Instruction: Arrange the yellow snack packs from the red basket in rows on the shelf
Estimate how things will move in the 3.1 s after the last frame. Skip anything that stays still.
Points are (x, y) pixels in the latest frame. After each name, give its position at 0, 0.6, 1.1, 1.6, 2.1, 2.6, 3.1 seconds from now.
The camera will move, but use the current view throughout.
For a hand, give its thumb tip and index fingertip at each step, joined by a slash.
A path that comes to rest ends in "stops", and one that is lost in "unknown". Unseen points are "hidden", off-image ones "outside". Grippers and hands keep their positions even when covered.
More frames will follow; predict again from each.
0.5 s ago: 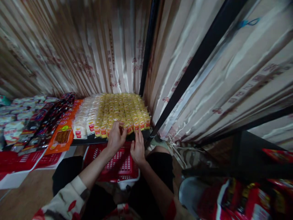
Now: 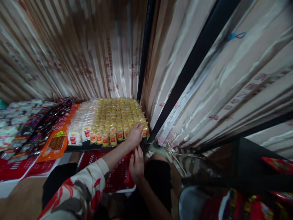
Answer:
left hand: (143, 131)/(146, 126) (143, 132)/(146, 129) (140, 141)/(143, 134) (106, 152)/(109, 141) (101, 152)/(103, 140) (100, 149)/(100, 140) (98, 153)/(103, 142)
right hand: (133, 156)/(133, 145) (135, 158)/(131, 153) (134, 161)/(130, 154) (118, 154)/(111, 145) (117, 152)/(111, 141) (116, 152)/(109, 141) (109, 150)/(101, 140)

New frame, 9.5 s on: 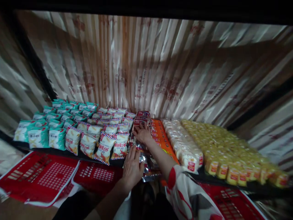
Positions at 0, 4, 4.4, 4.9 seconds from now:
right hand: (133, 131)/(135, 126) (92, 188)/(89, 181) (118, 154)/(116, 143) (112, 151)/(111, 141)

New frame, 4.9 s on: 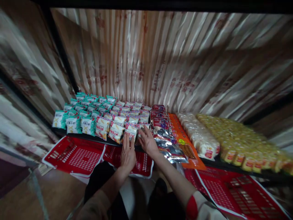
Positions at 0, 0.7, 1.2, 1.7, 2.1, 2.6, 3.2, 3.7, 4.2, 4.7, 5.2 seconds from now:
left hand: (130, 149)/(134, 138) (130, 149)/(133, 140) (115, 144)/(114, 135) (117, 135)/(115, 132) (118, 134)/(116, 132) (126, 136)/(121, 128) (129, 136)/(123, 128) (126, 136)/(120, 127) (108, 133)/(100, 127) (113, 129)/(105, 125) (116, 130)/(110, 124)
right hand: (140, 138)/(138, 130) (135, 140)/(129, 133) (131, 147)/(125, 141) (132, 146)/(126, 140) (132, 146)/(126, 140) (133, 139)/(136, 129) (133, 138)/(136, 128) (130, 139)/(128, 130) (123, 140)/(119, 132) (123, 139)/(120, 131) (133, 140)/(134, 130)

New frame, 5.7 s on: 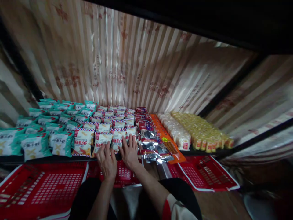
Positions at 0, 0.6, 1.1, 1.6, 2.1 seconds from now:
left hand: (112, 149)/(109, 142) (124, 150)/(122, 143) (136, 152)/(133, 144) (139, 160)/(139, 153) (176, 180)/(185, 171)
right hand: (122, 147)/(123, 137) (141, 138)/(140, 131) (144, 140)/(142, 134) (182, 145)/(179, 138) (205, 154)/(203, 145)

